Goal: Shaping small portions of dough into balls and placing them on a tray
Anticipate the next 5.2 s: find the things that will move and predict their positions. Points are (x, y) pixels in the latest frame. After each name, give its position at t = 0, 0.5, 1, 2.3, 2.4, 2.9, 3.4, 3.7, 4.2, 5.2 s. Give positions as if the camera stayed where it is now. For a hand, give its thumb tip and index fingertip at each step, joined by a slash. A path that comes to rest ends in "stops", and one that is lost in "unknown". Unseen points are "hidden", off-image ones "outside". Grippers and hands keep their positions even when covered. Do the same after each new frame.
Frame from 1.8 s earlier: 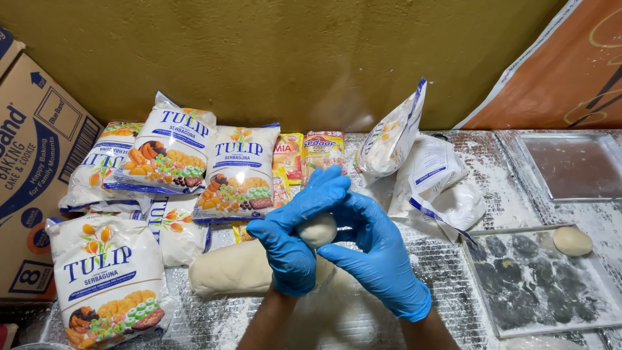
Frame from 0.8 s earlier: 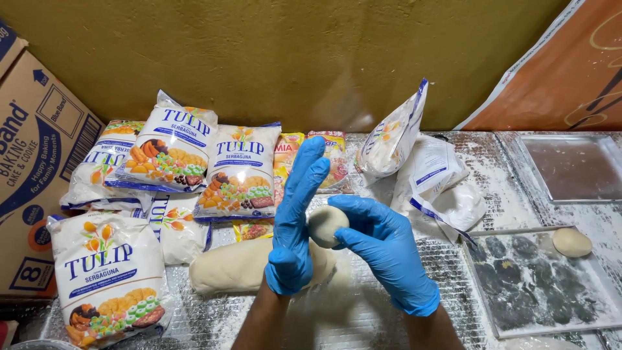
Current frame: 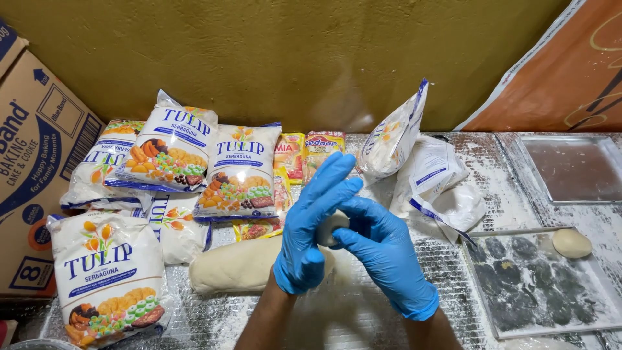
small pale dough ball: (331, 227) (327, 224) (314, 234) (323, 245) (322, 239) (327, 242) (327, 228) (323, 245) (333, 232) (373, 253)
left hand: (316, 257)/(355, 182) (290, 247)/(345, 181) (260, 234)/(348, 210) (280, 254)/(361, 226) (268, 245)/(355, 213) (302, 265)/(363, 209) (283, 264)/(324, 172) (283, 266)/(358, 217) (274, 263)/(339, 180) (330, 229)/(365, 172)
right hand: (333, 233)/(334, 205) (329, 238)/(335, 195) (321, 254)/(323, 215) (330, 233)/(327, 222) (328, 249)/(330, 218) (337, 231)/(332, 213) (326, 244)/(329, 207) (335, 238)/(328, 228) (329, 246)/(334, 206) (389, 264)/(400, 193)

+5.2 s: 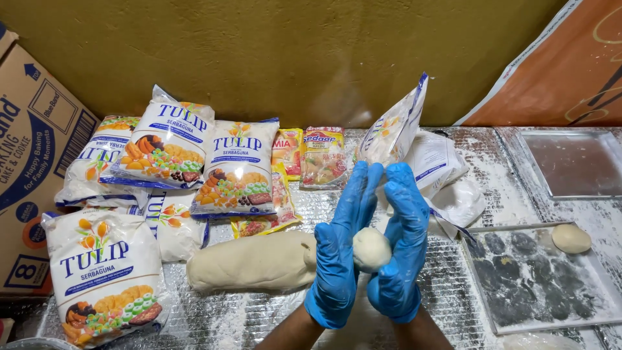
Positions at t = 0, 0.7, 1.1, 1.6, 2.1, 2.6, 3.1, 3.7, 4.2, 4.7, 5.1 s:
small pale dough ball: (370, 250) (374, 260) (369, 255) (371, 255) (375, 258) (374, 260) (369, 264) (368, 269) (371, 275) (368, 278) (377, 275)
left hand: (326, 226)/(362, 168) (365, 232)/(385, 186) (334, 229)/(382, 202) (370, 247)/(392, 206) (367, 253)/(380, 216) (364, 235)/(392, 209) (363, 229)/(394, 204) (368, 226)/(394, 203) (343, 231)/(402, 198) (323, 236)/(383, 181) (289, 210)/(397, 186)
right hand: (386, 262)/(398, 189) (394, 348)/(421, 254) (370, 314)/(408, 224) (394, 300)/(418, 222) (408, 308)/(436, 247) (407, 317)/(432, 254) (388, 334)/(419, 274) (381, 334)/(407, 274) outside/(434, 283) outside/(429, 309) (381, 327)/(423, 278)

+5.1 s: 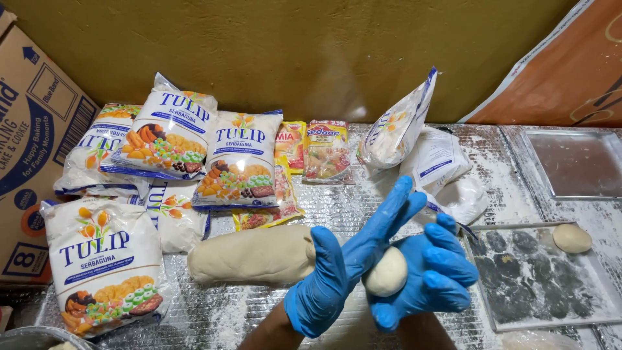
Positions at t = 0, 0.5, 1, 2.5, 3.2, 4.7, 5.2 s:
small pale dough ball: (385, 271) (379, 268) (384, 257) (380, 255) (395, 256) (353, 194) (335, 235)
left hand: (299, 203)/(407, 182) (346, 242)/(406, 179) (335, 235)/(374, 167) (348, 201)/(355, 170) (412, 275)/(437, 208) (321, 192)/(350, 157) (288, 215)/(321, 145)
right hand: (387, 323)/(430, 275) (396, 268)/(417, 270) (415, 263)/(435, 213) (424, 239)/(408, 182) (436, 196)/(402, 167) (347, 201)/(361, 173) (340, 225)/(335, 206)

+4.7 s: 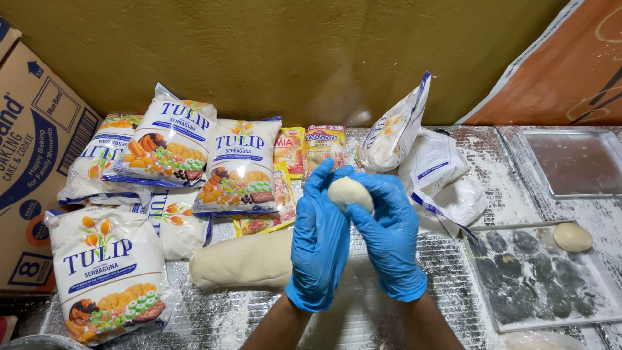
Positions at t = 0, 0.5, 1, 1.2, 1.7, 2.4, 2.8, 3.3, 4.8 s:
small pale dough ball: (350, 196) (332, 237) (381, 247) (390, 245) (384, 247) (411, 256) (387, 253) (367, 253) (374, 241)
left hand: (317, 195)/(346, 160) (283, 218)/(316, 149) (357, 245)/(391, 189) (372, 240)/(403, 193) (369, 276)/(392, 193) (394, 270)/(424, 205) (380, 274)/(393, 182) (348, 257)/(380, 174) (376, 241)/(382, 184)
right hand: (345, 204)/(357, 175) (338, 227)/(333, 208) (419, 212)/(398, 179) (449, 235)/(438, 194) (446, 223)/(427, 181) (478, 241)/(500, 192) (416, 226)/(422, 176) (371, 258)/(415, 191) (390, 252)/(418, 188)

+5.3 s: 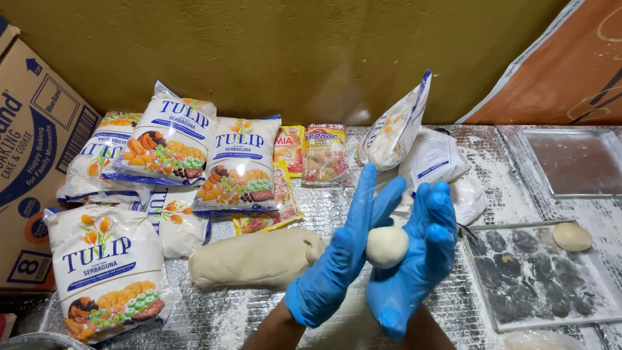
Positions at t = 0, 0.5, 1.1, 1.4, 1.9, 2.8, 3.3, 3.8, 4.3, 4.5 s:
small pale dough ball: (387, 246) (383, 255) (377, 264) (384, 261) (380, 259) (369, 265) (398, 255) (370, 263) (402, 256) (379, 248)
left hand: (342, 235)/(376, 174) (346, 245)/(372, 176) (366, 253)/(378, 197) (349, 244)/(387, 186) (331, 217)/(389, 196) (308, 237)/(371, 167) (395, 237)/(406, 206) (327, 262)/(369, 174) (385, 287)/(421, 196) (379, 281)/(398, 186)
right hand: (391, 328)/(436, 234) (380, 336)/(418, 265) (390, 341)/(430, 297) (373, 314)/(422, 243) (385, 280)/(417, 229) (396, 294)/(407, 265) (472, 234)/(486, 188) (399, 265)/(415, 211) (427, 219)/(409, 187) (407, 211)/(382, 185)

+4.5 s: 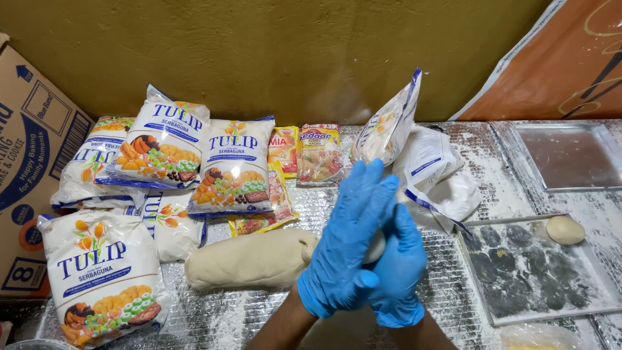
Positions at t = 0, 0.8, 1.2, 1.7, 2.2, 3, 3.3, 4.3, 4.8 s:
small pale dough ball: (374, 246) (367, 248) (370, 255) (401, 245) (358, 244) (362, 250) (383, 248) (371, 240) (362, 249)
left hand: (373, 278)/(391, 183) (330, 228)/(369, 168) (322, 233)/(383, 178) (394, 241)/(410, 200) (331, 213)/(358, 166) (280, 211)/(351, 161) (263, 218)/(374, 172) (282, 234)/(351, 156) (334, 238)/(373, 168)
right hand: (402, 209)/(377, 183) (410, 276)/(440, 187) (416, 229)/(437, 190) (475, 202)/(469, 165) (403, 266)/(409, 194) (391, 339)/(414, 251) (391, 309)/(467, 218) (421, 212)/(435, 175) (390, 286)/(412, 208)

